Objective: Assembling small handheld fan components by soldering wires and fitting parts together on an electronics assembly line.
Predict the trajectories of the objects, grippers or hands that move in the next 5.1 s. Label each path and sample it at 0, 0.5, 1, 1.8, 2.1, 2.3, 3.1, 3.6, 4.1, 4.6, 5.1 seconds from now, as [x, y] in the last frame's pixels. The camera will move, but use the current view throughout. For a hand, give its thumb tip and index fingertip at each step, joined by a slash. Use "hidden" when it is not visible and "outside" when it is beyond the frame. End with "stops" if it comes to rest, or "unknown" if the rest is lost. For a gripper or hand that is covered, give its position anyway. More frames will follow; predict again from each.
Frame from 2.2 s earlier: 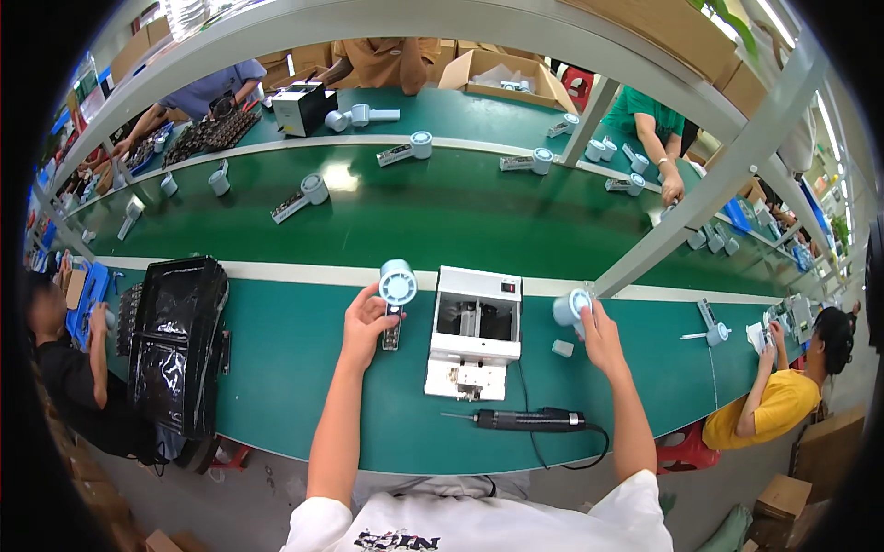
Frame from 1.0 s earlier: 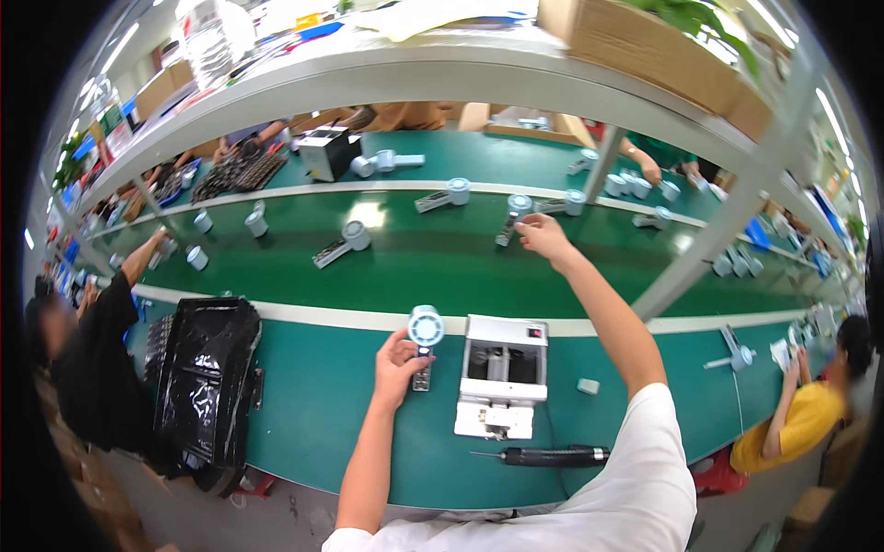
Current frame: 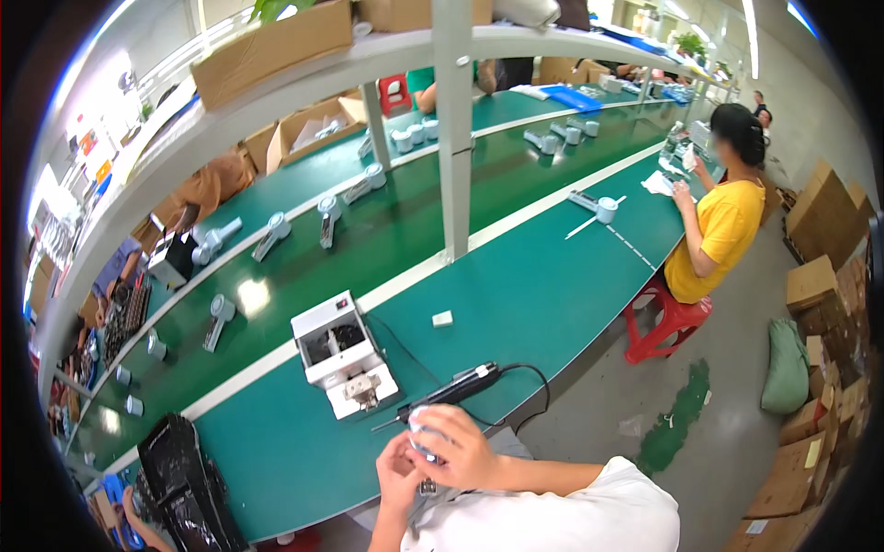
light blue handheld fan: [425, 444] [409, 420] [410, 422] [395, 465] [379, 458] [372, 470] [360, 460] [454, 334] [472, 299] [451, 300] [450, 304]
left hand: [432, 462]/[414, 430] [426, 451]/[397, 415] [424, 457]/[398, 419] [417, 439]/[414, 423] [376, 432]/[379, 412] [339, 415]/[337, 402] [321, 445]/[349, 424] [345, 437]/[367, 430] stops
right hand: [415, 451]/[417, 434] [423, 420]/[419, 386] [416, 441]/[408, 409] [423, 473]/[404, 428] [404, 467]/[384, 444] [389, 468]/[376, 446] [381, 463]/[373, 432] [465, 342]/[461, 326] [477, 308]/[479, 289] [474, 310]/[464, 279] [472, 316]/[463, 280]

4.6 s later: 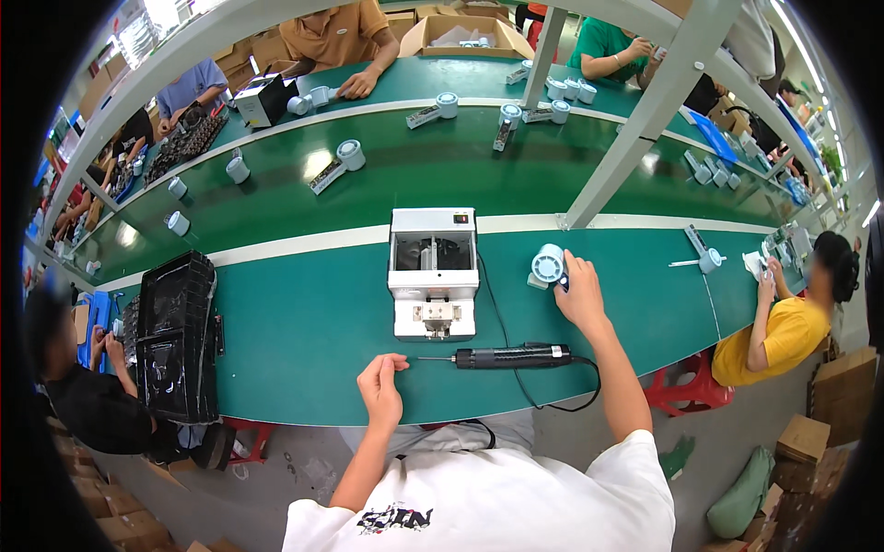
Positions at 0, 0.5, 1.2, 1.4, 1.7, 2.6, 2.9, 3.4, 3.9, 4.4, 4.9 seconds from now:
light blue handheld fan: [341, 163] [341, 163] [357, 159] [358, 165] [339, 267] [384, 363] [387, 361] [401, 366] [409, 368] stops
black electric screwdriver: [512, 356] [512, 356] [512, 356] [512, 356] [512, 356] [510, 345] [563, 361] [490, 297] [450, 291] [435, 338] [426, 340]
left hand: [387, 358]/[402, 360] [386, 357]/[401, 360] [348, 174]/[338, 157] [344, 179]/[342, 167] [343, 291]/[317, 257] [406, 411]/[392, 386] [426, 409]/[400, 379] [441, 416]/[419, 388] [448, 408]/[426, 385] stops
right hand: [562, 286]/[568, 253] [558, 291]/[569, 254] [560, 365]/[547, 375] [558, 362]/[545, 372] [565, 350]/[545, 365] [546, 341]/[539, 340] [621, 368]/[587, 324] [583, 287]/[497, 235] [520, 287]/[440, 267] [508, 338]/[421, 304] [497, 346]/[415, 307]

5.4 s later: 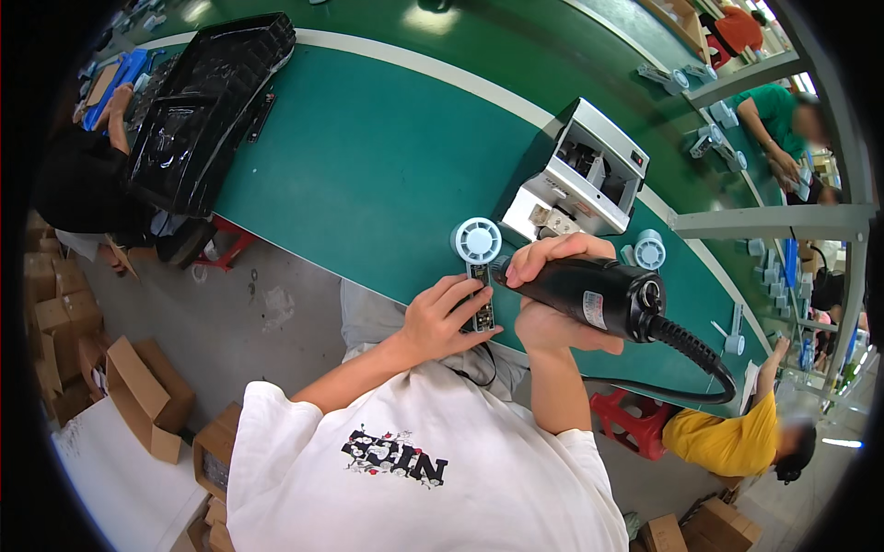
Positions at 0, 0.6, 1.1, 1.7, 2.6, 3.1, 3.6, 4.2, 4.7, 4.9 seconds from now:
light blue handheld fan: [478, 262] [473, 247] [468, 232] stops
black electric screwdriver: [583, 290] [686, 230] [628, 306] [594, 328] [675, 252] [629, 308] [616, 306] [606, 314] [654, 295] [667, 232]
left hand: [494, 325]/[488, 292] [482, 311]/[484, 278] [488, 299]/[487, 262] stops
right hand: [614, 354]/[559, 242] [755, 283]/[681, 178] [697, 356]/[629, 256] [649, 393]/[595, 282] [751, 325]/[691, 199] [693, 363]/[633, 259] [676, 362]/[623, 263] [647, 379]/[601, 274] [721, 363]/[676, 238] [740, 281]/[663, 179]

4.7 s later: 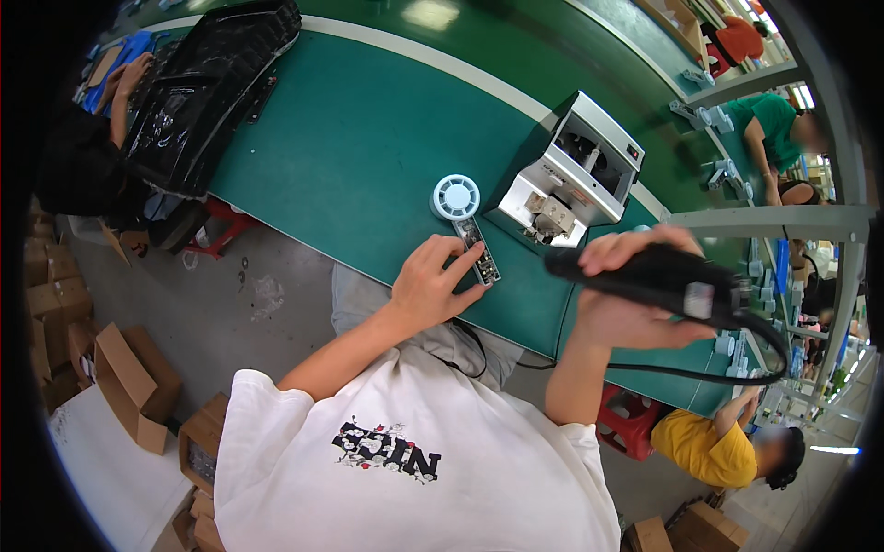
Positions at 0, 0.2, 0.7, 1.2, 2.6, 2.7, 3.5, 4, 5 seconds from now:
light blue handheld fan: [464, 219] [463, 219] [463, 219] [463, 219] [534, 20] [546, 17] [607, 41] stops
light blue handheld fan: hidden hidden hidden hidden outside outside outside outside [469, 243]
black electric screwdriver: [649, 280] [662, 219] [590, 213] [558, 205] [601, 353] [601, 353] [601, 350] [601, 351] [662, 206]
left hand: [478, 284]/[479, 246] [478, 285]/[481, 247] [482, 286]/[483, 247] [479, 288]/[482, 247] [488, 56]/[493, 55] [501, 45]/[506, 45] outside [399, 17]/[391, 4] [462, 316]/[462, 279]
right hand: [716, 350]/[671, 225] [735, 268]/[659, 169] [682, 281]/[589, 157] [631, 261]/[546, 159] [641, 351]/[604, 338] [641, 350]/[603, 337] [641, 341]/[602, 334] [642, 341]/[604, 334] [718, 255]/[639, 168]

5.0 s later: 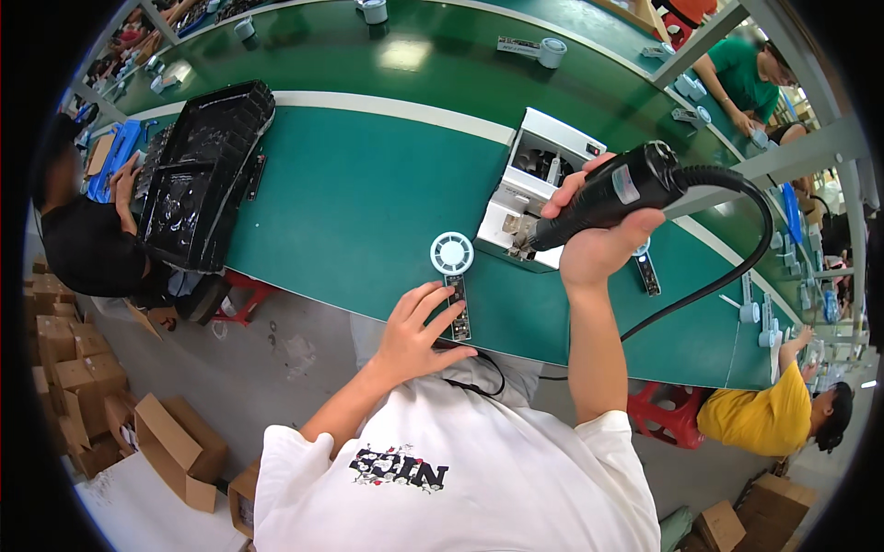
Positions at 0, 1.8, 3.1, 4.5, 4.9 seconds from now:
black electric screwdriver: [610, 195] [531, 247] [524, 269] [581, 321] [578, 326]
left hand: [469, 341]/[461, 307] [476, 333]/[464, 305] [469, 333]/[466, 302] [489, 319]/[485, 290] [489, 319]/[485, 290]
right hand: [671, 224]/[587, 164] [584, 293]/[510, 213] [573, 318]/[486, 233] [648, 376]/[576, 277] [644, 384]/[574, 283]

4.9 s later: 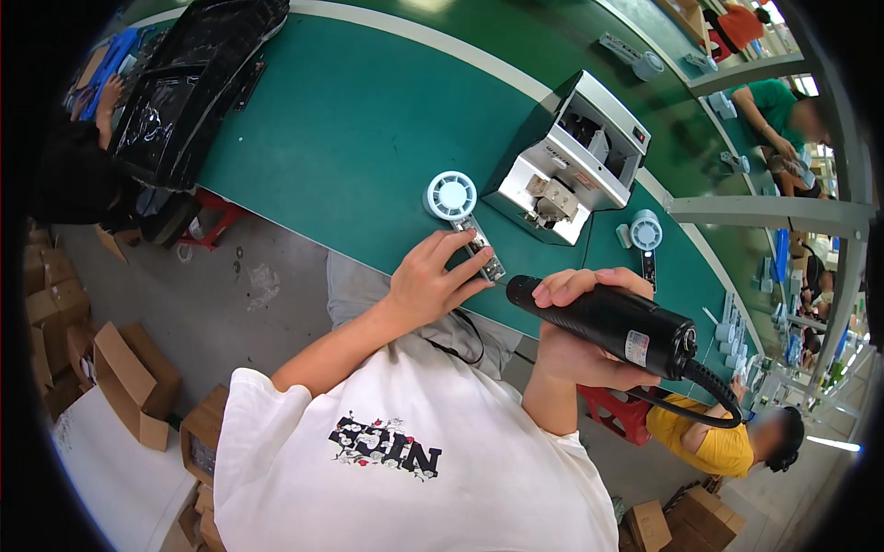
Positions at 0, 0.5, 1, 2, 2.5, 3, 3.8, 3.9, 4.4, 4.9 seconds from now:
black electric screwdriver: [605, 319] [592, 335] [601, 315] [629, 301] [616, 304] [646, 275] [597, 219] [583, 216] [559, 224] [657, 325]
right hand: [659, 394]/[609, 272] [624, 424]/[586, 295] [667, 386]/[600, 263] [686, 367]/[643, 255] [659, 376]/[616, 264] [714, 338]/[658, 218] [686, 300]/[594, 160] [670, 286]/[577, 155] [613, 307]/[539, 171] [710, 398]/[684, 275]

